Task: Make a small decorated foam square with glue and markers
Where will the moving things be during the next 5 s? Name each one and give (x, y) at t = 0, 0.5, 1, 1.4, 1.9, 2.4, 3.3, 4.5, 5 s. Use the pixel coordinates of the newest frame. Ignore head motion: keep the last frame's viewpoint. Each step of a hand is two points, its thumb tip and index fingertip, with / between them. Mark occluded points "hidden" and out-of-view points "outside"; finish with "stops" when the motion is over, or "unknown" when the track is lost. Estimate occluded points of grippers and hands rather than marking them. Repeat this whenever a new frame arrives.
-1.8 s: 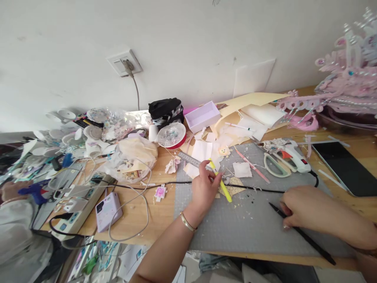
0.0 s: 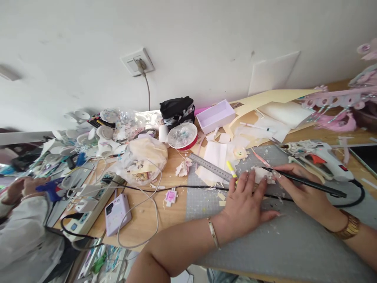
black pen: (304, 182) (307, 181) (312, 184) (312, 183) (310, 181) (320, 181) (311, 176) (301, 177) (302, 177)
black marker bag: (177, 111) (177, 111) (175, 103) (175, 103) (176, 111) stops
left hand: (282, 216)/(265, 179) (203, 139)/(202, 133) (163, 103)/(164, 91) (160, 102)/(159, 88) (210, 126)/(212, 122) (273, 212)/(271, 195) (279, 215)/(267, 184) (282, 218)/(271, 186) (282, 217)/(270, 186)

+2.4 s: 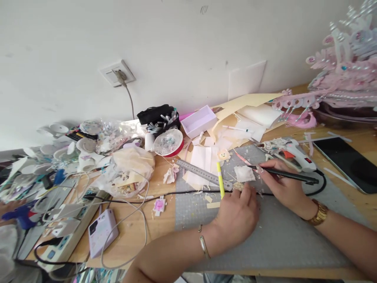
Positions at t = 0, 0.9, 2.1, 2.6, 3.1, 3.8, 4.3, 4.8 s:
black pen: (285, 174) (281, 171) (274, 171) stops
left hand: (255, 207)/(253, 190) (259, 208)/(249, 181) (262, 211)/(252, 182) (263, 210)/(251, 182) (262, 212)/(252, 182) stops
right hand: (259, 167)/(259, 169) (259, 167)/(257, 166) (256, 167)/(253, 165) (256, 167)/(253, 165) (255, 167)/(252, 165) (256, 168)/(254, 168) (257, 168)/(255, 170) (255, 169)/(254, 171)

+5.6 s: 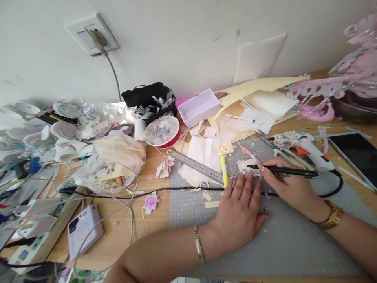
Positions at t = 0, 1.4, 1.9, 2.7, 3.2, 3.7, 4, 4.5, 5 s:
black pen: (283, 170) (282, 170) (282, 170) (280, 170) (285, 163) (280, 165) (277, 165) (275, 165) (274, 164)
left hand: (270, 217)/(260, 184) (270, 216)/(259, 184) (270, 217)/(259, 183) (269, 216)/(258, 183) (264, 210)/(255, 179) stops

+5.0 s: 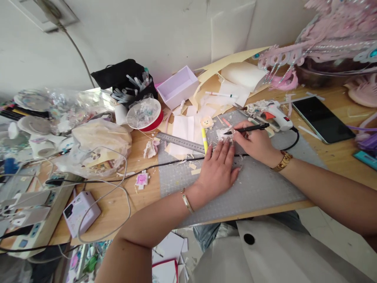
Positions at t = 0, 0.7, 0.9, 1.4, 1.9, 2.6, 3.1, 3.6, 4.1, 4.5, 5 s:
black pen: (247, 129) (246, 129) (246, 130) (247, 130) (247, 130) (247, 131) (255, 128) stops

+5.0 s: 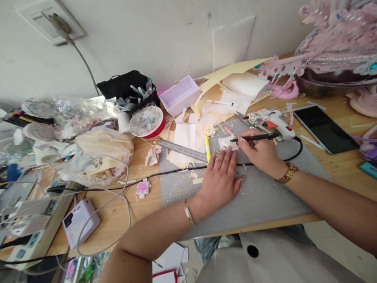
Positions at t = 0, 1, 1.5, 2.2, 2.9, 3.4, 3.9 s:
black pen: (254, 138) (254, 138) (254, 138) (255, 138) (256, 137) (255, 137) (265, 133)

